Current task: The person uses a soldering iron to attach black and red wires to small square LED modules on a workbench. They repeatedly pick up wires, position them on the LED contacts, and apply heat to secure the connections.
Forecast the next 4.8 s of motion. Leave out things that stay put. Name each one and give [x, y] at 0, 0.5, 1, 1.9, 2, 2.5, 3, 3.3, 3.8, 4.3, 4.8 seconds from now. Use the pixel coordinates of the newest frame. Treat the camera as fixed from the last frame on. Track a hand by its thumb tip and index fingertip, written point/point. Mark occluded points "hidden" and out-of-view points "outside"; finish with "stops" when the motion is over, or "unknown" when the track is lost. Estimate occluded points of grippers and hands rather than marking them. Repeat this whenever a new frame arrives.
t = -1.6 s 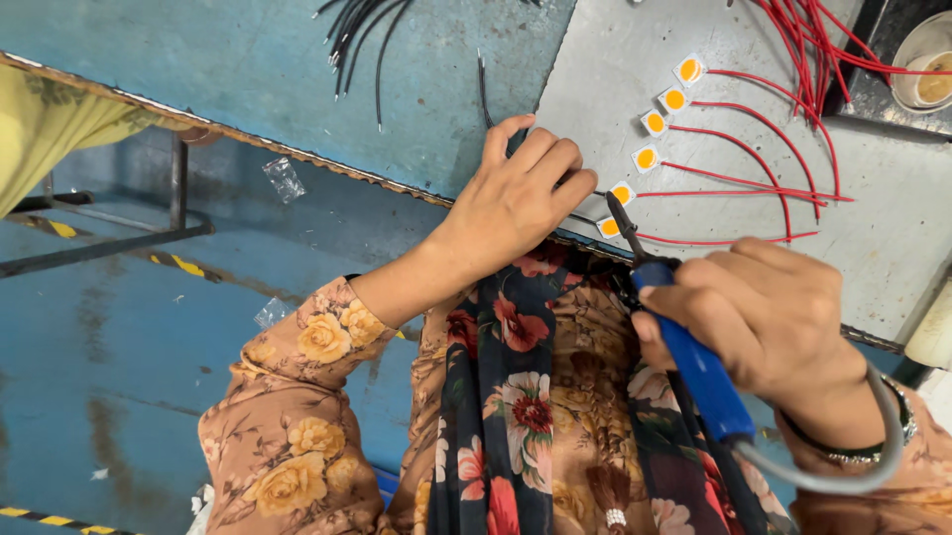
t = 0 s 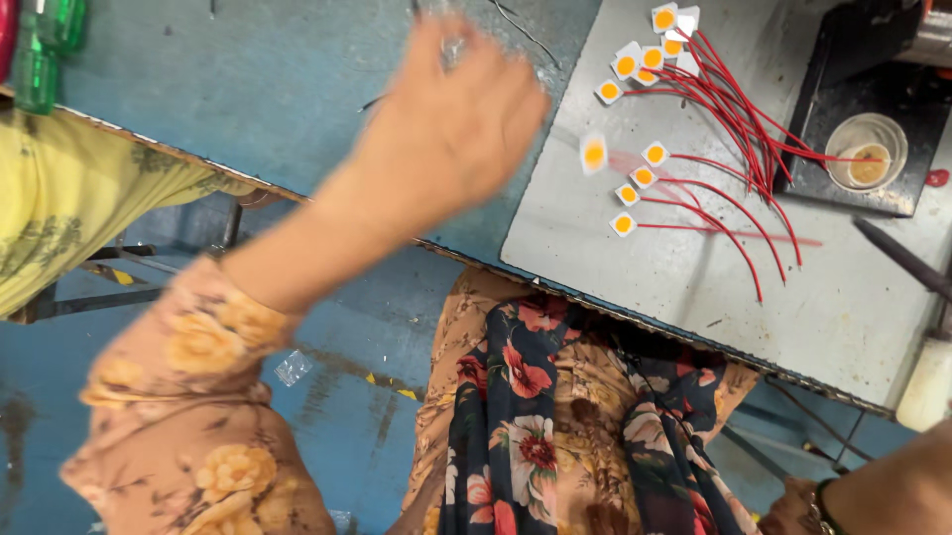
blue soldering iron: [930, 276] [925, 264] [910, 272] [878, 359] [867, 362] [833, 350] [767, 337] [752, 324] [743, 317] [734, 315] [730, 307]
short black wire: hidden hidden hidden [514, 232] [514, 238] [527, 199] [524, 205] stops
right hand: outside/[912, 383] [950, 376]/[902, 368] [951, 387]/[917, 377] [923, 403]/[924, 381] [925, 419]/[905, 384] [899, 393]/[883, 358] [752, 333]/[779, 317] [723, 313]/[758, 299] [717, 307]/[753, 293] [698, 302]/[728, 292] [691, 292]/[723, 284]

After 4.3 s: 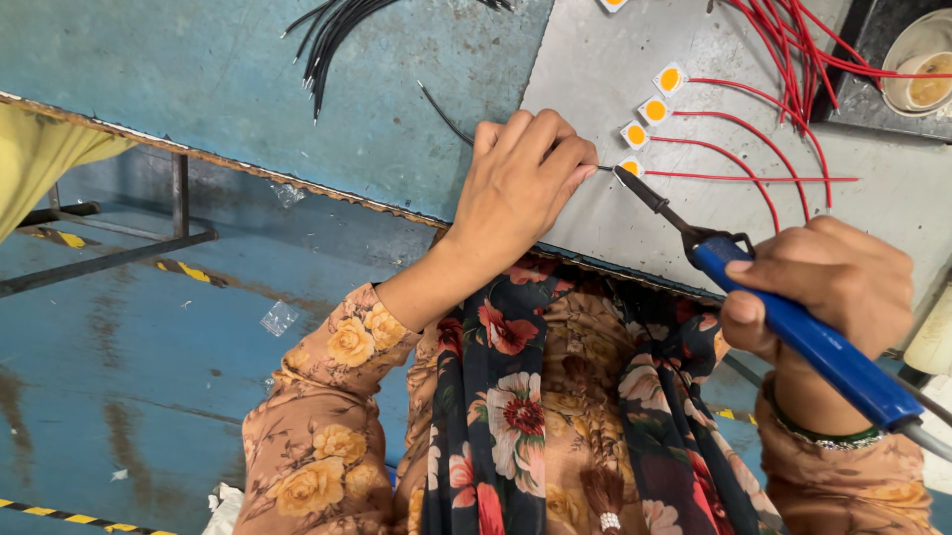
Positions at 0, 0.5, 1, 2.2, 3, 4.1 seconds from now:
blue soldering iron: [759, 293] [756, 287] [758, 287] [884, 275] [916, 282] [883, 280]
left hand: [595, 172]/[587, 162] [592, 170]/[583, 162] [593, 168]/[584, 161] [591, 170]/[585, 160] outside [575, 140]/[588, 121]
right hand: [715, 279]/[752, 263] [709, 269]/[748, 256] [724, 275]/[766, 263] outside/[931, 289] outside/[924, 292] outside/[917, 289]

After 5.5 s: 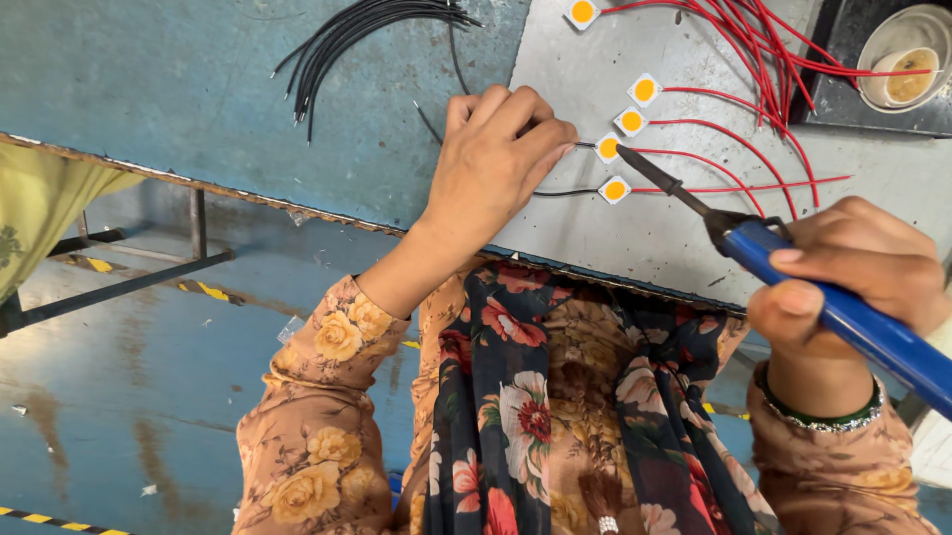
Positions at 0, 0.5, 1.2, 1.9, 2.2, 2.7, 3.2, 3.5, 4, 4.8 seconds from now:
blue soldering iron: [788, 272] [752, 256] [753, 253] [756, 248] [746, 247] [739, 250] [689, 266] [774, 269] [805, 265] [869, 266]
square LED module with red wire: [608, 147] [608, 147] [608, 147] [608, 147] [608, 147] [608, 147] [608, 147] [608, 147] [606, 149] [597, 171]
short black wire: [491, 116] [486, 119] [485, 121] [484, 124] [484, 125] [481, 126] [479, 126] [476, 125] [480, 123] [478, 163]
left hand: [568, 150]/[569, 138] [562, 150]/[567, 138] [561, 151]/[564, 141] [559, 150]/[562, 143] [558, 152]/[564, 143] [562, 155]/[564, 139] [557, 154]/[564, 141] [556, 151]/[560, 141] [557, 151]/[564, 141] [504, 118]/[502, 100]
right hand: [793, 273]/[800, 244] [719, 249]/[746, 228] [726, 233]/[750, 225] [735, 236]/[754, 219] [722, 235]/[754, 216] [710, 239]/[744, 222] [654, 263]/[689, 249] [772, 269]/[776, 239] [822, 260]/[814, 247] [940, 302]/[915, 280]

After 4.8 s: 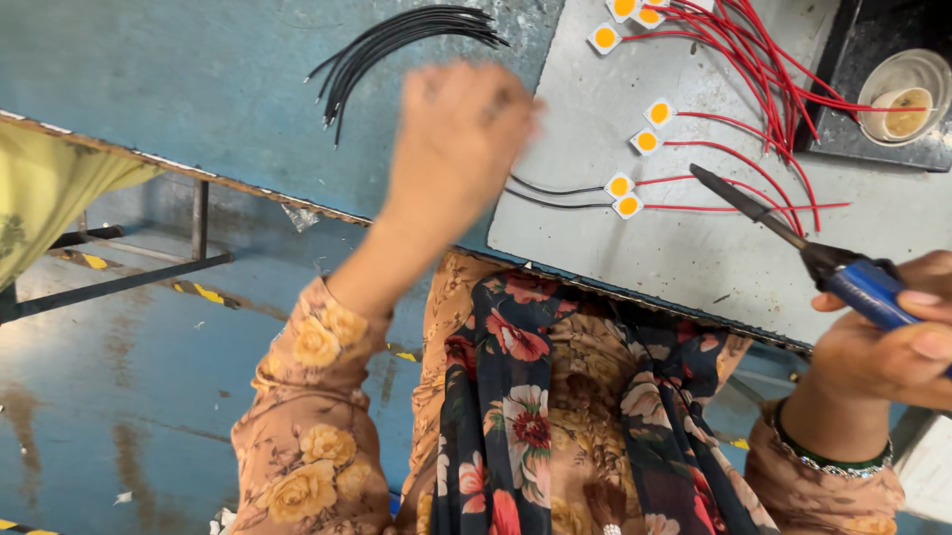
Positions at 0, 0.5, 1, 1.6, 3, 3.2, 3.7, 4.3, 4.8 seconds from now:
blue soldering iron: [866, 290] [883, 299] [885, 295] [887, 298] [820, 250] [812, 246] [787, 245] [774, 245] [756, 247]
left hand: [527, 131]/[527, 114] [438, 19]/outside [452, 3]/outside [560, 149]/[560, 134] [599, 142]/[592, 134] [598, 142]/[592, 135] stops
right hand: [933, 326]/[909, 305] outside/[919, 328] outside/[928, 317] [928, 301]/[951, 338] [865, 260]/[864, 240] [855, 253]/[850, 234] [781, 237]/[790, 226] [757, 235]/[772, 226] [723, 240]/[754, 235]

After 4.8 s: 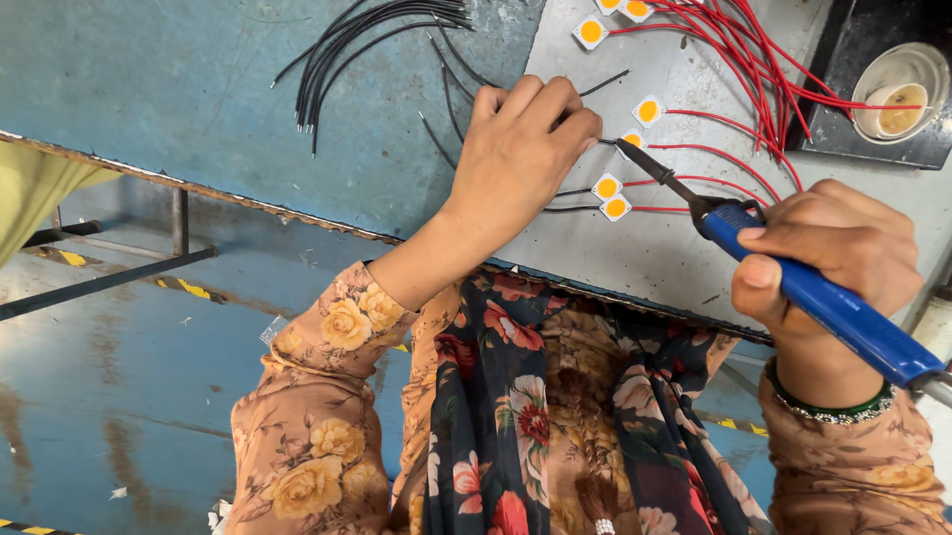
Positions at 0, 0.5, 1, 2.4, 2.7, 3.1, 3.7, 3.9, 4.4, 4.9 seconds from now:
blue soldering iron: [762, 250] [754, 254] [760, 256] [797, 217] [790, 217] [779, 214] [751, 210] [738, 198] [775, 204] [757, 202]
left hand: [590, 143]/[588, 132] [585, 139]/[587, 130] [578, 142]/[587, 131] [588, 122]/[596, 105] [584, 123]/[598, 105] [582, 124]/[595, 105] [587, 124]/[592, 109] stops
right hand: [728, 244]/[759, 236] [718, 253]/[749, 240] [730, 258]/[761, 245] [783, 218]/[796, 199] [772, 213]/[786, 196] [758, 213]/[783, 186] [711, 206]/[745, 192] [708, 198]/[739, 182] [754, 197]/[784, 177] [726, 193]/[759, 180]

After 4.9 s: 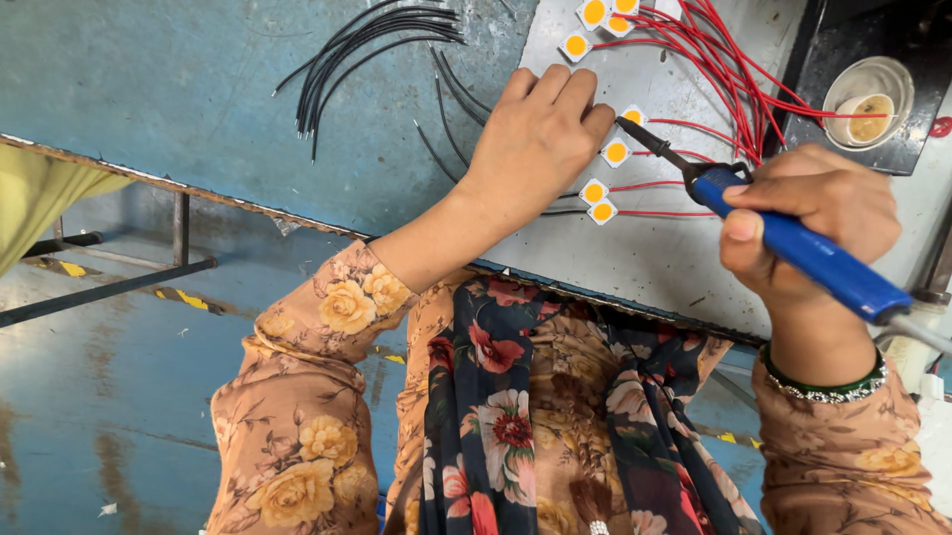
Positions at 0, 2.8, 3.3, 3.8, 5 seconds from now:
blue soldering iron: [748, 211] hidden hidden hidden outside
right hand: [718, 202]/[749, 190] outside/[929, 232] outside [937, 203]/[940, 186] [772, 272]/[781, 265]

